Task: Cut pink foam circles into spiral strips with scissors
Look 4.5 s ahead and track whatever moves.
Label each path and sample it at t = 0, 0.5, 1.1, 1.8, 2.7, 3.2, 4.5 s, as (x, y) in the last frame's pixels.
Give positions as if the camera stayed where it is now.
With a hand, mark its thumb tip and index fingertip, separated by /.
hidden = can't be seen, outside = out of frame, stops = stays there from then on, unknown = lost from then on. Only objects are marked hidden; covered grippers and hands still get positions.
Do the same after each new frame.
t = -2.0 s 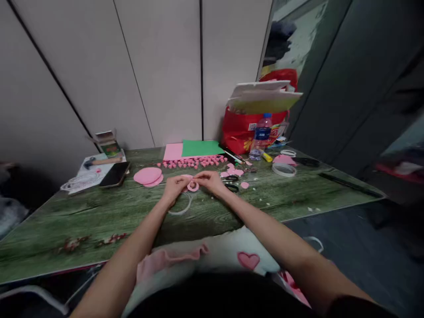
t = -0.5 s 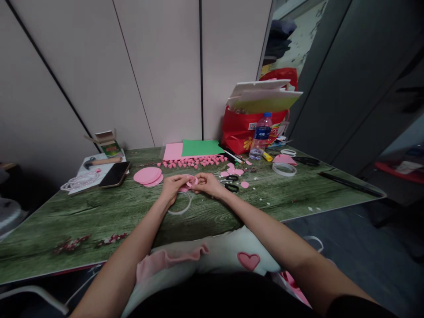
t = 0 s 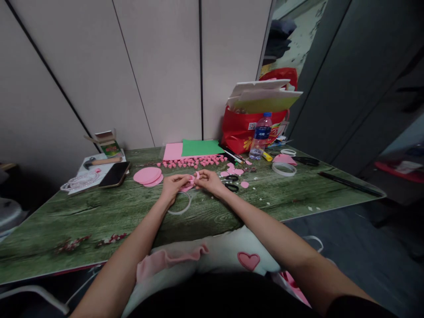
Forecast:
right hand: (193, 182)/(194, 176) (195, 179)/(197, 174) (194, 177)/(196, 175) (183, 181)/(189, 177) (187, 178)/(188, 179) (189, 177)/(190, 177) (192, 173)/(194, 172)

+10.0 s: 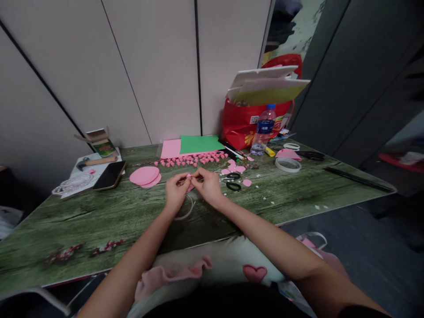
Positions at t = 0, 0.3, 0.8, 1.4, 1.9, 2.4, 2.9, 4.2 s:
black-handled scissors: (232, 181) (232, 181) (232, 181) (232, 181) (232, 181) (230, 181) (228, 180) (199, 195)
left hand: (192, 178)/(192, 175) (192, 178)/(191, 174) (193, 179)/(193, 174) (186, 178)/(186, 174) (185, 177)/(185, 173) (184, 175)/(183, 172) stops
right hand: (192, 179)/(192, 180) (192, 179)/(192, 180) (192, 179)/(194, 180) (199, 206)/(189, 202) (187, 200)/(183, 197) (208, 183)/(201, 175) (237, 184)/(228, 177) (198, 205)/(189, 194)

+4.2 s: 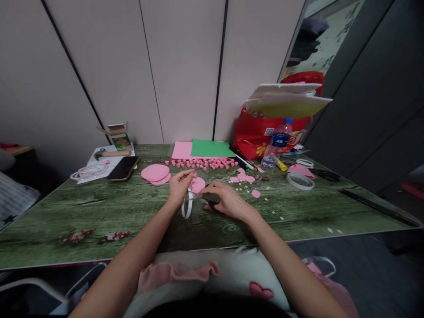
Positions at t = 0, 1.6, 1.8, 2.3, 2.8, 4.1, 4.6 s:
pink foam spiral strip: (194, 174) (200, 178) (200, 182) (195, 183) (199, 184) (201, 183) (204, 184)
black-handled scissors: (209, 198) (209, 206) (214, 190) (233, 195) (234, 198) stops
left hand: (196, 174)/(195, 170) (200, 178)/(201, 174) (203, 183)/(204, 178) (198, 184)/(199, 181) (201, 184)/(204, 182) (203, 184)/(204, 182) (205, 184)/(206, 182)
right hand: (207, 208)/(199, 196) (203, 217)/(205, 209) (208, 196)/(207, 183) (242, 201)/(228, 192) (223, 188)/(224, 192) (218, 187)/(226, 193) (206, 181)/(209, 186)

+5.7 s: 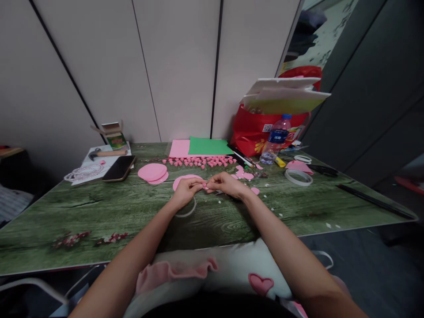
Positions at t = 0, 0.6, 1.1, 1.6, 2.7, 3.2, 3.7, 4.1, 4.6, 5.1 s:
pink foam spiral strip: (205, 185) (203, 183) (202, 182) (202, 182) (204, 183) (204, 182) stops
left hand: (205, 186)/(208, 185) (203, 183)/(205, 180) (202, 182)/(204, 178) (202, 182)/(205, 180) (203, 183)/(206, 182) (203, 182)/(205, 180) (202, 181)/(202, 177) stops
right hand: (205, 187)/(209, 192) (204, 184)/(206, 185) (203, 182)/(206, 184) (202, 183)/(204, 185) (203, 184)/(203, 185) (204, 183)/(204, 185) (209, 179)/(208, 180) (211, 179)/(209, 176) (209, 182)/(205, 181) (207, 183)/(204, 183)

